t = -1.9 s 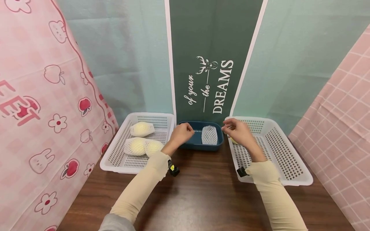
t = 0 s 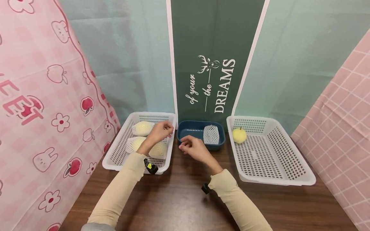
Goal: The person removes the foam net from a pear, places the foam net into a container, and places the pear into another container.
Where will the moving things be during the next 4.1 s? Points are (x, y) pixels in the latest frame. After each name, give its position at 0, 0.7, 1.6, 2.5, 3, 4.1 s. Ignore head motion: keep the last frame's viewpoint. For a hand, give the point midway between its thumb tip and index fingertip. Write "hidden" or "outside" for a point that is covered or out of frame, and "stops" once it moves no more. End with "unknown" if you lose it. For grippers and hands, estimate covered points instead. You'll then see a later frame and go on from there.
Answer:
yellow pear: (157, 150) (157, 150) (157, 150) (156, 151) (156, 146) (157, 134)
white foam net: (158, 150) (158, 150) (158, 150) (157, 151) (157, 146) (158, 134)
left hand: (176, 130) (171, 129) (168, 136) (166, 151) (166, 145) (166, 131)
right hand: (183, 145) (176, 148) (172, 151) stops

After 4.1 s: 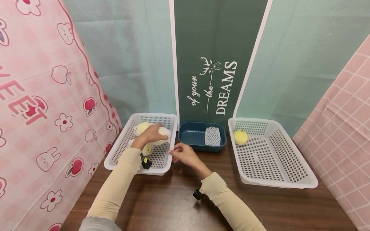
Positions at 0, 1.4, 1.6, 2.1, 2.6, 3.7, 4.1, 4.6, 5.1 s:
yellow pear: (159, 135) (162, 127) (163, 127) (165, 125) (172, 126) (185, 131) (190, 134) (193, 136) (196, 136)
white foam net: (160, 135) (163, 127) (164, 126) (166, 124) (173, 125) (187, 131) (192, 134) (195, 136) (197, 136)
left hand: (168, 132) (170, 124) (170, 124) (172, 123) (179, 123) (194, 128) (199, 131) (202, 132) (205, 132)
right hand: (173, 153) (176, 149) (177, 148) (179, 142) (184, 138) (204, 129) (207, 130) (209, 134) (208, 135)

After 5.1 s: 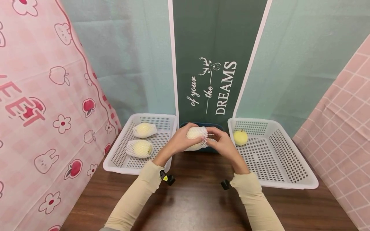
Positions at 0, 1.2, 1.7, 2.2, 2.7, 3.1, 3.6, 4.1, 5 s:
yellow pear: (195, 137) (198, 138) (202, 135) (204, 134) (204, 133) (205, 132) (206, 132) (208, 132) (213, 131)
left hand: (204, 133) (204, 132) (202, 130) (204, 133) (202, 132) (202, 132) (201, 130) (199, 130) (196, 130)
right hand: (207, 136) (206, 139) (212, 135) (214, 134) (213, 133) (212, 133) (213, 132) (215, 132) (216, 130)

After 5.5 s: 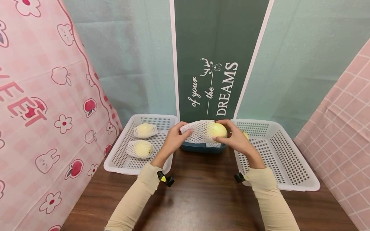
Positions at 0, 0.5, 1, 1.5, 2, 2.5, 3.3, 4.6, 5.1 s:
yellow pear: (217, 132) (220, 131) (223, 130) (228, 130) (232, 130) (235, 130) (243, 128) (257, 127) (258, 131)
white foam net: (198, 131) (197, 130) (198, 130) (198, 131) (199, 130) (200, 132) (202, 129) (204, 126) (203, 130)
right hand: (220, 130) (224, 130) (228, 129) (232, 126) (236, 128) (240, 128) (247, 125) (264, 124) (266, 128)

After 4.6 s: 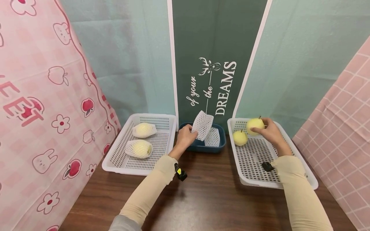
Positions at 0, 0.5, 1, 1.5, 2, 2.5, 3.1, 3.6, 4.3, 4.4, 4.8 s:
yellow pear: (256, 126) (256, 130) (257, 132) (257, 133) (255, 135) (255, 136) stops
white foam net: (202, 125) (201, 129) (201, 132) (201, 133) (200, 134) (198, 135) stops
left hand: (198, 133) (199, 133) (196, 132) (200, 136) (200, 141) (201, 145) (202, 146) (201, 142) stops
right hand: (263, 123) (265, 127) (266, 129) (266, 130) (264, 132) (264, 134) (263, 136) (264, 135) (267, 131) (267, 130) (263, 126)

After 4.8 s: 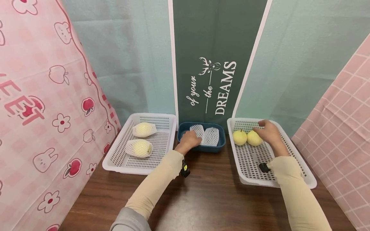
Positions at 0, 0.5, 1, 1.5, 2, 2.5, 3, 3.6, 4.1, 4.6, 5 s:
left hand: (202, 141) (200, 135) (198, 130) (195, 130) (191, 130) (186, 130) (177, 129) (167, 130) (158, 131) (154, 135) (151, 139)
right hand: (263, 126) (252, 124) (238, 127) (222, 131) (208, 137) (194, 144) (186, 148) (182, 149) (179, 148) (176, 152) (175, 154)

